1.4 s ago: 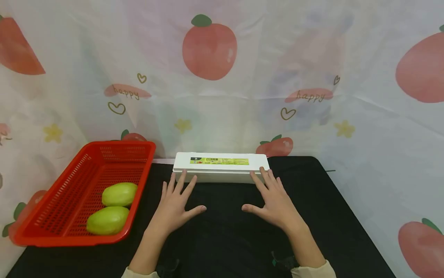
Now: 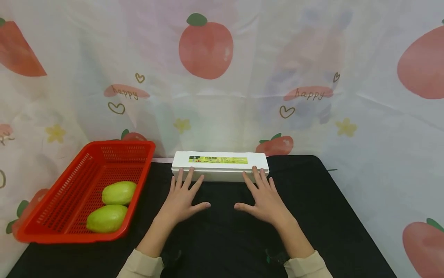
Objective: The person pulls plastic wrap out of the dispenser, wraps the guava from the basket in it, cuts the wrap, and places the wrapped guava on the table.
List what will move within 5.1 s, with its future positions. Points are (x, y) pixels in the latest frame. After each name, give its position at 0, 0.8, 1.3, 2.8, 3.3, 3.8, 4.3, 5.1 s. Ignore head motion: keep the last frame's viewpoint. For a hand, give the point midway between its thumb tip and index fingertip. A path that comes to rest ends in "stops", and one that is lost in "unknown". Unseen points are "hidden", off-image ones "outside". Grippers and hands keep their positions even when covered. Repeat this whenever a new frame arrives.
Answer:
left hand: (213, 190) (213, 186) (213, 180) unknown

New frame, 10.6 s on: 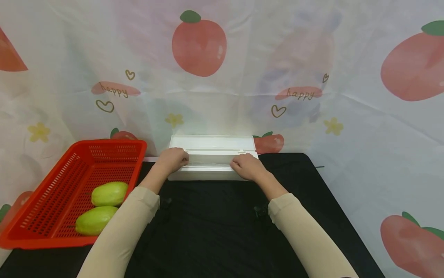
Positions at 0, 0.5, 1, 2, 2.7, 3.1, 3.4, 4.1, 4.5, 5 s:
clear plastic wrap sheet: (210, 164) (210, 164) (210, 161) (210, 164) (209, 162) (210, 162) (210, 160) (211, 156) stops
left hand: (193, 163) (193, 162) (193, 161) (191, 162) (187, 157) (187, 155) (186, 152) (187, 145) (186, 144) (185, 143)
right hand: (242, 166) (242, 165) (241, 161) (243, 164) (245, 158) (247, 164) (248, 157) (251, 154) (252, 151) (253, 148)

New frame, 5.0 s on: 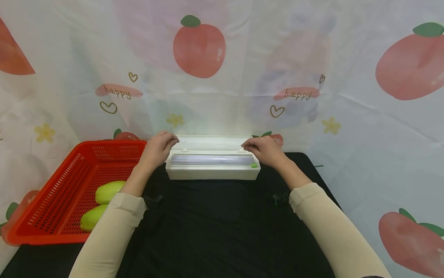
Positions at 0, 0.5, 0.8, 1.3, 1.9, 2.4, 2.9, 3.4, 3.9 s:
clear plastic wrap sheet: (211, 153) (211, 151) (211, 150) (212, 148) (212, 146) (212, 145) stops
left hand: (186, 142) (185, 139) (184, 138) (184, 135) (183, 132) (182, 131) (182, 129) stops
right hand: (252, 148) (253, 144) (254, 143) (255, 140) (257, 137) (259, 135) (260, 133) (261, 131) (263, 129)

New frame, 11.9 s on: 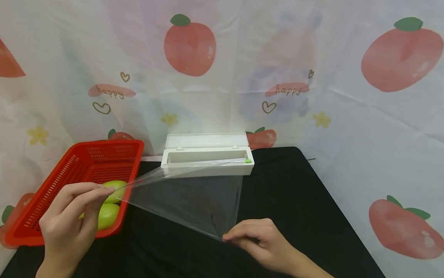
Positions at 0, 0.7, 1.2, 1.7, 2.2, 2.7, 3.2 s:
clear plastic wrap sheet: (194, 195) (202, 208) (204, 215) (204, 215) (205, 217) stops
left hand: (120, 191) (145, 239) (160, 254) (163, 270) (170, 262) (173, 259) (186, 188)
right hand: (236, 239) (265, 247) (260, 259) (253, 266) (250, 267) (247, 262) (248, 189)

